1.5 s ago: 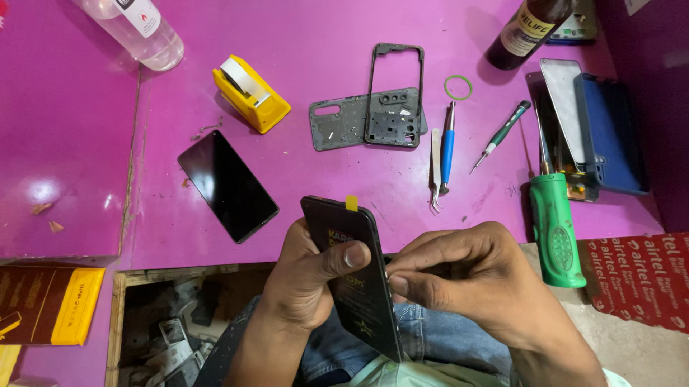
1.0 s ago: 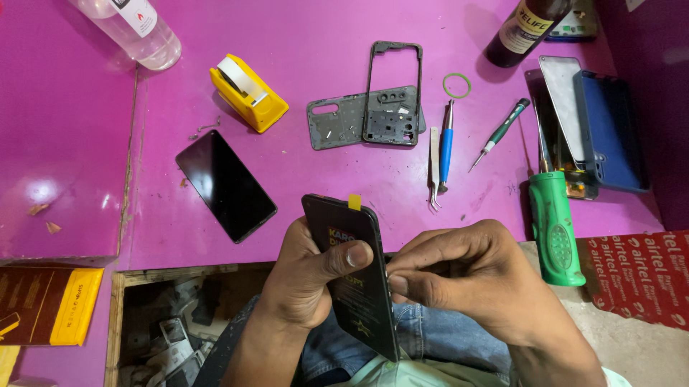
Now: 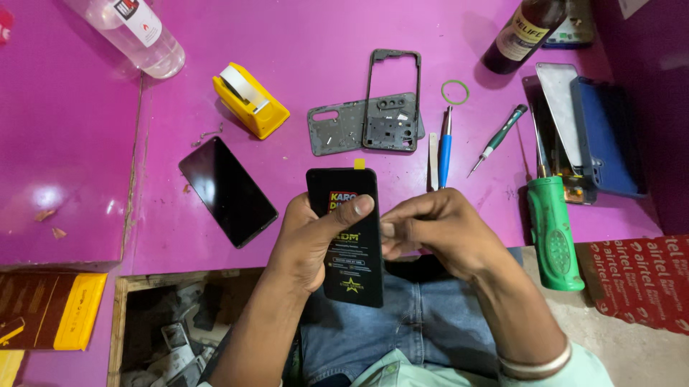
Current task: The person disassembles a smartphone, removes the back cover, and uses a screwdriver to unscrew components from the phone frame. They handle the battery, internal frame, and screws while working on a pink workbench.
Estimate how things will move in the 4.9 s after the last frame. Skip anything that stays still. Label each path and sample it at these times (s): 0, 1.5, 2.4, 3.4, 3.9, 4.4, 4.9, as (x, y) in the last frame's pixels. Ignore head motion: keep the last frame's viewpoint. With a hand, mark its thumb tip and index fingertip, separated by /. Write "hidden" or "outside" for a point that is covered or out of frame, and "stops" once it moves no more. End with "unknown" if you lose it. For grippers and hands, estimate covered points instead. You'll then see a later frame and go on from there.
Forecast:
smartphone with printed screen film: (346, 236) (344, 233) (344, 226) (299, 176) (311, 176) (341, 183) (341, 181)
left hand: (365, 204)/(365, 206) (361, 199)/(363, 205) (355, 188)/(353, 192) (302, 186)/(302, 173) (303, 184)/(315, 170) (340, 196)/(350, 183) (345, 200)/(343, 180)
right hand: (394, 228)/(382, 226) (389, 223)/(380, 221) (375, 240)/(366, 224) (397, 175)/(415, 160) (367, 208)/(384, 178) (367, 209)/(363, 192) (366, 208)/(364, 189)

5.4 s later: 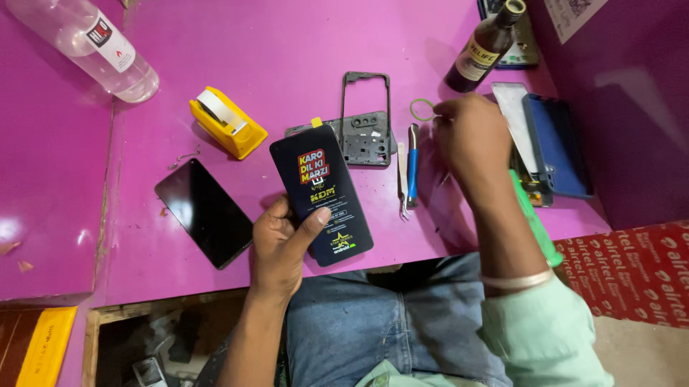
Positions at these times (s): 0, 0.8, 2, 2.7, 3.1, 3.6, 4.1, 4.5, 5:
smartphone with printed screen film: (321, 196) (322, 197) (328, 202) (262, 154) (219, 113) (228, 111) stops
black phone inner frame: (365, 118) (365, 118) (365, 118) (365, 118) (365, 118) (365, 118) (369, 115) (348, 91) (333, 95)
yellow tape dispenser: (228, 123) (228, 123) (228, 123) (221, 95) (198, 111) stops
left hand: (325, 214)/(323, 195) (327, 213)/(326, 193) (340, 221)/(328, 193) (237, 123)/(203, 66) (250, 178)/(196, 119) (260, 179)/(203, 116) (261, 168)/(190, 114) (328, 172)/(267, 114) (361, 142)/(296, 65)
right hand: (438, 117)/(439, 109) (415, 149)/(397, 135) (376, 224)/(382, 184) (293, 186)/(306, 143) (255, 129)/(266, 94) (314, 151)/(324, 103) (368, 170)/(368, 106) (335, 159)/(351, 88) (334, 142)/(360, 70)

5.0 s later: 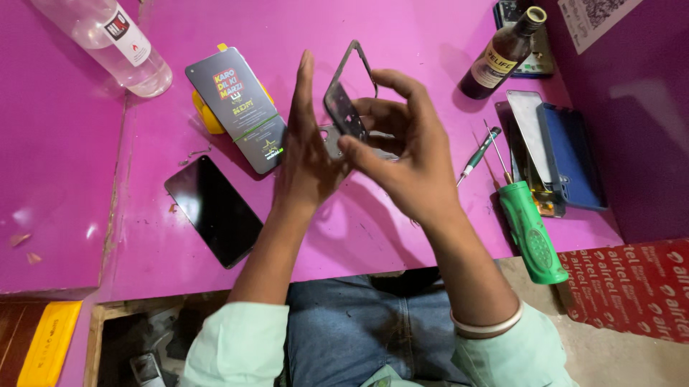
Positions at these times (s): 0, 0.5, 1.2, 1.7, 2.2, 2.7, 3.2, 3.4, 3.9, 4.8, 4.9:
black phone inner frame: (351, 97) (393, 82) (327, 73) (305, 151) (318, 168) (308, 160) (306, 157) (307, 160) (298, 169) (298, 176) (294, 174)
large green-handled screwdriver tool: (527, 220) (527, 220) (524, 216) (522, 213) (508, 241) (440, 283) (437, 281) (436, 281) (433, 283) stops
left hand: (371, 145)/(310, 65) (389, 136)/(342, 49) (351, 114)/(319, 63) (305, 163)/(329, 121) (339, 209)/(326, 133) (337, 211)/(327, 136) (333, 206)/(339, 140) (334, 204)/(342, 141) (356, 220)/(348, 144) (358, 212)/(348, 158) (359, 212)/(348, 158)
right hand: (346, 143)/(376, 72) (458, 68)/(430, 53) (462, 101)/(470, 93) (503, 225)/(544, 201) (511, 251)/(510, 226) (443, 307)/(453, 263) (438, 305)/(448, 265) (437, 306)/(448, 265) (436, 308)/(445, 267) (430, 297)/(436, 262) (429, 297)/(436, 263)

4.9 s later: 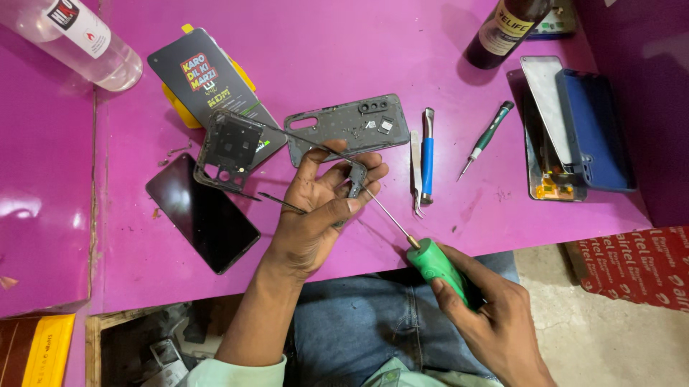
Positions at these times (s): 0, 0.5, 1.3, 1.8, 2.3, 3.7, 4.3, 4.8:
black phone inner frame: (282, 170) (283, 168) (290, 159) (293, 158) (297, 160) (311, 162) (310, 162) (322, 165)
large green-handled screwdriver tool: (436, 267) (436, 265) (450, 269) (447, 266) (445, 267) (449, 263) (454, 266) (466, 256)
left hand: (358, 204)/(343, 145) (360, 204)/(346, 145) (344, 210)/(364, 157) (349, 211)/(371, 167) (351, 208)/(372, 165) (361, 219)/(382, 178) (366, 221)/(384, 180) (373, 231)/(357, 136)
right hand: (436, 286)/(443, 249) (437, 285)/(444, 248) (455, 291)/(458, 251) (450, 288)/(456, 247) (450, 288)/(454, 247) (451, 286)/(459, 245) (459, 290)/(467, 250) (468, 275)/(473, 241)

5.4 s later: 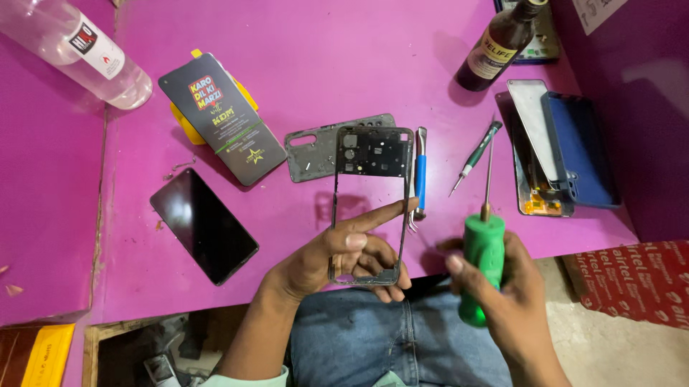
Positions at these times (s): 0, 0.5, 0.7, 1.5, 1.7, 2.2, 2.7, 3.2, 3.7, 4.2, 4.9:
black phone inner frame: (370, 205) (379, 222) (375, 218) (341, 186) (329, 192) (315, 203) (318, 202) (320, 202) (322, 204) stops
large green-handled screwdriver tool: (482, 254) (449, 214) (442, 209) (405, 180) (434, 193) (458, 216) (457, 210) (457, 210) (453, 207) stops
left hand: (359, 241)/(407, 206) (363, 239)/(408, 235) (311, 181)/(391, 207) (314, 121)/(366, 113) (302, 123)/(363, 112) (303, 123)/(380, 131) (306, 126)/(379, 141) (312, 130)/(379, 145) (318, 132)/(384, 149) (319, 133)/(384, 148) (322, 135)/(388, 151)
right hand: (453, 263)/(467, 241) (420, 221)/(436, 194) (409, 218)/(426, 195) (380, 184)/(391, 155) (417, 193)/(418, 170) (459, 241)/(464, 192) (458, 234)/(466, 190) (457, 234)/(464, 189) (450, 231)/(456, 184) stops

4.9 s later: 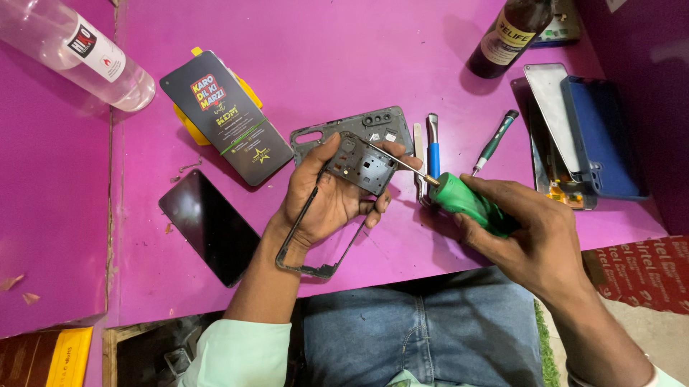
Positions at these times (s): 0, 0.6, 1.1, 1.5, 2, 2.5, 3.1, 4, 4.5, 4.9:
large green-handled screwdriver tool: (463, 198) (455, 197) (454, 196) (451, 196) (449, 198) (447, 198) (438, 203) (441, 200) stops
left hand: (329, 131)/(398, 145) (332, 133)/(386, 139) (331, 131)/(383, 137) (330, 131)/(382, 139) (328, 131)/(381, 130) (328, 131)/(383, 132) (309, 125)/(382, 130) (322, 127)/(377, 128) (321, 130)/(379, 129) (313, 125)/(382, 126)
right hand: (459, 224)/(466, 176) (455, 222)/(462, 175) (453, 220)/(460, 174) (448, 218)/(456, 175) (446, 220)/(451, 175) (443, 219)/(451, 175) (436, 226)/(441, 180) (437, 221)/(443, 177) (440, 215)/(450, 174) (441, 218)/(449, 175)

